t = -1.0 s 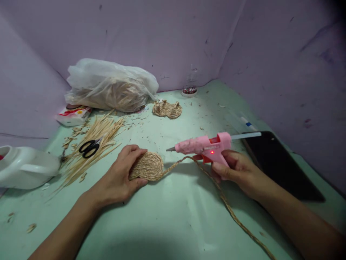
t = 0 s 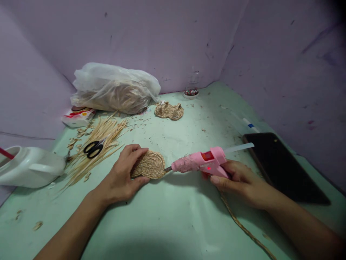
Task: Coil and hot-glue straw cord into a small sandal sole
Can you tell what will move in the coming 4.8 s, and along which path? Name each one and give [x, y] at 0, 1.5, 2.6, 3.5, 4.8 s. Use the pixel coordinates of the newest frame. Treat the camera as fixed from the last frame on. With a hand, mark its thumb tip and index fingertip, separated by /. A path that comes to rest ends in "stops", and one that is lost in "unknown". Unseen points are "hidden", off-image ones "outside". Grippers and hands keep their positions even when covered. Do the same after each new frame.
pink hot glue gun: [205, 161] [208, 158] [209, 157] [207, 158] [200, 126]
coiled straw sole: [146, 165] [146, 167] [149, 170] [153, 174] [147, 171]
braided straw cord: [225, 202] [225, 202] [225, 202] [225, 202] [167, 174]
left hand: [147, 174]/[148, 151] [147, 177]/[148, 153] [147, 180]/[152, 156] [149, 181]/[158, 160] [145, 182]/[151, 158]
right hand: [207, 177]/[216, 182] [210, 175]/[208, 180] [209, 174]/[221, 182] [208, 176]/[217, 181] [172, 163]/[174, 164]

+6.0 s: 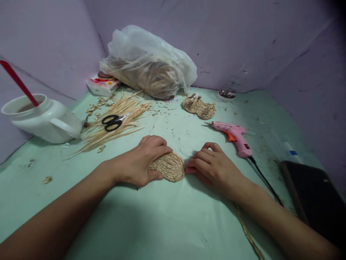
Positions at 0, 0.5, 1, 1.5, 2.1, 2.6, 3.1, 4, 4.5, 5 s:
coiled straw sole: [165, 165] [166, 166] [166, 165] [167, 165] [167, 166] [167, 166] [171, 152] stops
braided straw cord: [237, 209] [238, 203] [228, 197] [224, 197] [224, 198] [224, 202] [229, 210] [229, 213] [224, 210] [225, 216]
left hand: [162, 176]/[173, 153] [163, 176]/[174, 155] [162, 176]/[173, 156] [162, 175]/[174, 155] [163, 175]/[174, 155] [162, 175]/[173, 156] [154, 158]/[175, 153] [169, 163]/[161, 164] [176, 166]/[164, 166] [174, 172]/[164, 166]
right hand: [188, 166]/[189, 169] [193, 163]/[195, 170] [199, 162]/[198, 167] [189, 158]/[188, 162] [185, 158]/[185, 161] [188, 159]/[182, 159] [189, 166]/[185, 167] [188, 172]/[186, 177] [183, 163]/[184, 164] [180, 166]/[182, 166]

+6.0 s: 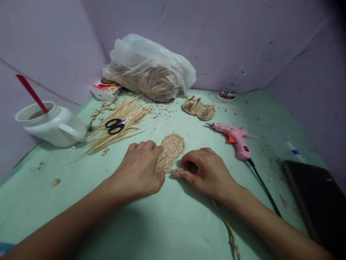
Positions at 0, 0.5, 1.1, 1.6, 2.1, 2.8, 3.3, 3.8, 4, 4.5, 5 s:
braided straw cord: [220, 212] [215, 203] [241, 181] [197, 128] [195, 130] [200, 133] [204, 135] [199, 136] [200, 136] [198, 140] [198, 140]
left hand: [163, 169]/[163, 156] [163, 167]/[163, 152] [162, 169]/[164, 151] [162, 169]/[163, 149] [161, 169]/[163, 150] [161, 164]/[163, 148] [165, 169]/[165, 150] [149, 146]/[150, 136] [139, 136]/[140, 144] [166, 207]/[143, 213] [161, 244]/[146, 216]
right hand: [177, 169]/[182, 168] [238, 245]/[269, 257] [326, 230]/[310, 230] [218, 119]/[213, 121] [190, 156]/[182, 158] [176, 168]/[178, 169] [176, 168]/[178, 168] [177, 168]/[180, 167] [190, 155]/[188, 156] [168, 227]/[164, 211] outside/[165, 245]

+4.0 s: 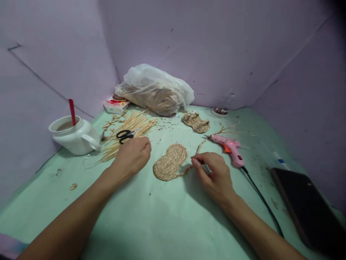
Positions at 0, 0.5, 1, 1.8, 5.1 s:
left hand: [150, 145]/[150, 152] [176, 205]/[159, 208] [174, 235]/[160, 212] [139, 130]/[136, 140] unknown
right hand: [194, 161]/[192, 162] [181, 217]/[174, 209] [181, 251]/[178, 234] [180, 208]/[192, 220] unknown

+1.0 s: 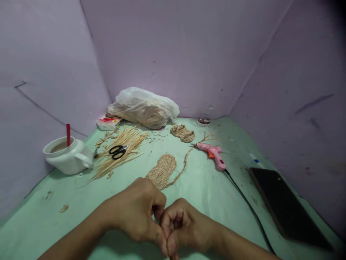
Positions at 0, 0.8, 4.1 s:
left hand: [164, 240]/[151, 220] [130, 146]/[127, 155] unknown
right hand: [167, 248]/[167, 238] [166, 212]/[180, 224] unknown

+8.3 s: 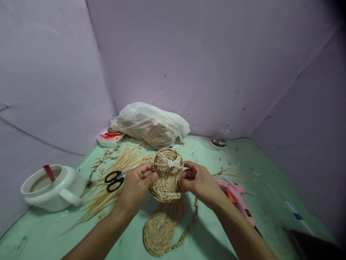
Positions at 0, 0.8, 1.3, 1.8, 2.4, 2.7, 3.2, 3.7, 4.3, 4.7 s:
small straw sandal with white bow: [167, 175] [168, 176] [169, 177] [169, 177] [169, 177] [169, 177] [170, 178] [170, 179] [173, 176] [193, 155]
left hand: [164, 176]/[162, 168] [165, 178]/[163, 169] [167, 179]/[164, 170] [167, 180]/[164, 171] [167, 180]/[164, 171] [167, 180]/[163, 171] [168, 180]/[165, 172] [168, 180]/[165, 172] [167, 172]/[164, 169] [165, 184]/[165, 181]
right hand: [179, 185]/[172, 169] [177, 184]/[174, 169] [176, 183]/[174, 168] [176, 184]/[174, 166] [175, 183]/[175, 166] [175, 183]/[175, 165] [174, 181]/[175, 166] [173, 182]/[174, 167] [173, 175]/[176, 166] [200, 155]/[204, 148]

